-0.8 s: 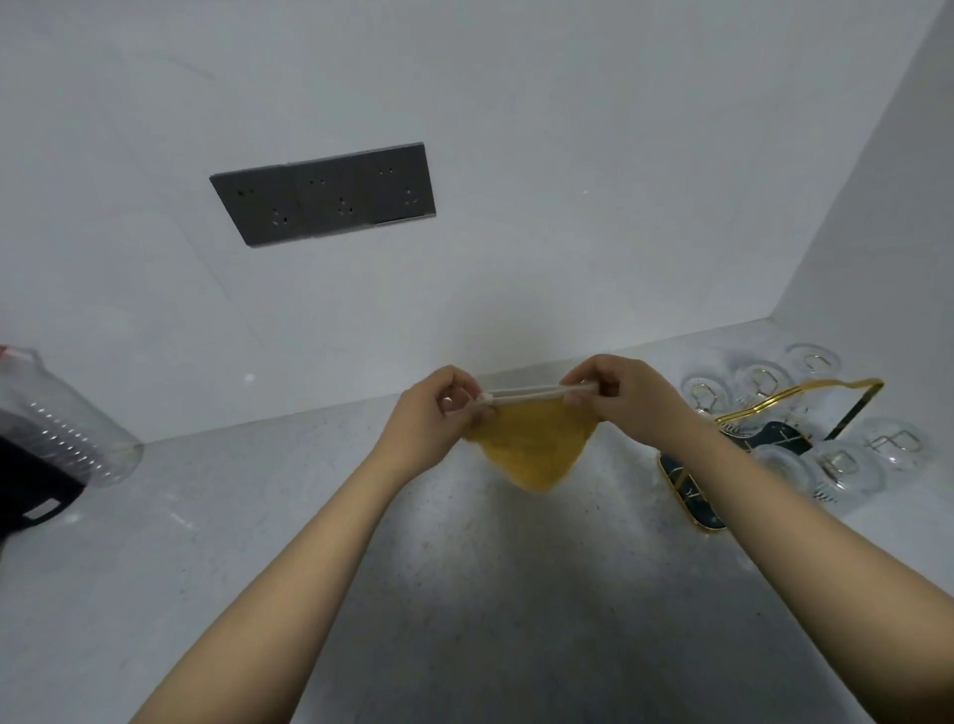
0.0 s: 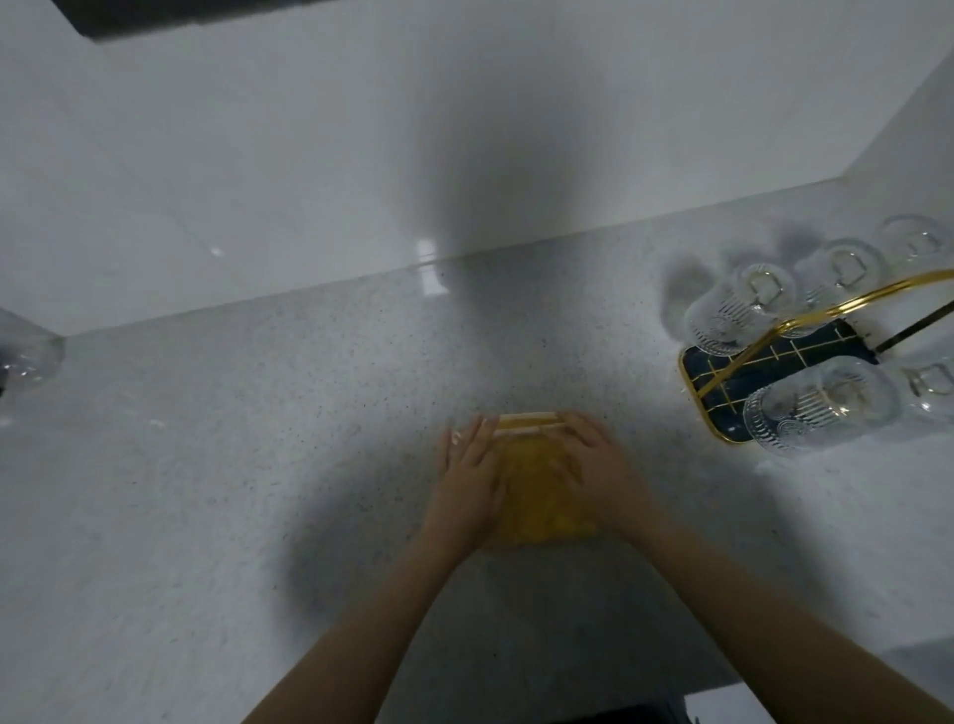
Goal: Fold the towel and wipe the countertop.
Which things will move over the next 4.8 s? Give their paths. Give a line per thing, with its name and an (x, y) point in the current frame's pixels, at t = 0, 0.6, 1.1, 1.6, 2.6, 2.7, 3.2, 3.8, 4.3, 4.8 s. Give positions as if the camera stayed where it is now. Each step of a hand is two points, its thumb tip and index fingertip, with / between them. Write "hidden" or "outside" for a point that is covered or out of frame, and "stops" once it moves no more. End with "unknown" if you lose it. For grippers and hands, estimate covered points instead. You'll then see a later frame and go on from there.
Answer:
yellow towel with white trim: (534, 482) (519, 437) (617, 454) (516, 440) (485, 575) (485, 573) (481, 564) (488, 524) (498, 535) (610, 507)
left hand: (514, 463)/(502, 432) (517, 437)/(500, 394) (612, 460)/(599, 417) (518, 440)/(502, 399) (443, 528)/(442, 498) (440, 519)/(438, 505) (454, 515)/(438, 502) (459, 501)/(439, 524) (467, 523)/(445, 506) (581, 485)/(555, 449)
right hand: (544, 453)/(544, 422) (527, 429)/(535, 394) (629, 448)/(640, 412) (526, 434)/(537, 406) (502, 528)/(497, 494) (505, 512)/(502, 498) (494, 502)/(503, 483) (504, 488)/(516, 483) (515, 511)/(529, 481) (642, 494)/(655, 485)

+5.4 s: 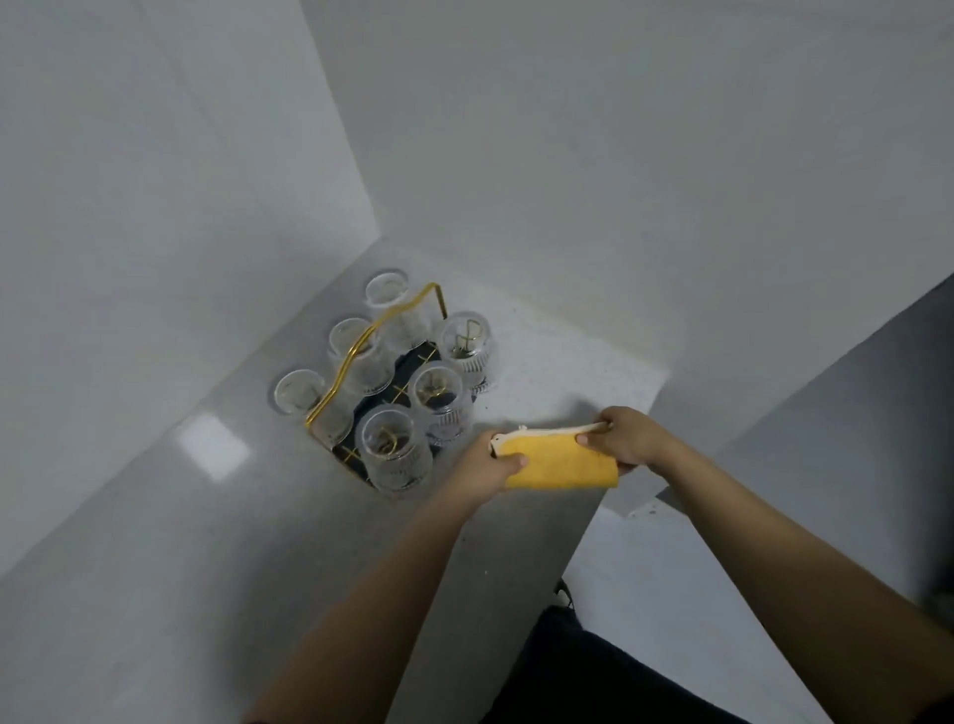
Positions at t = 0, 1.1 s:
yellow towel with white trim: (556, 458) (583, 364)
left hand: (522, 458)/(512, 436) (582, 390)/(574, 355)
right hand: (578, 431)/(595, 427) (610, 397)/(616, 405)

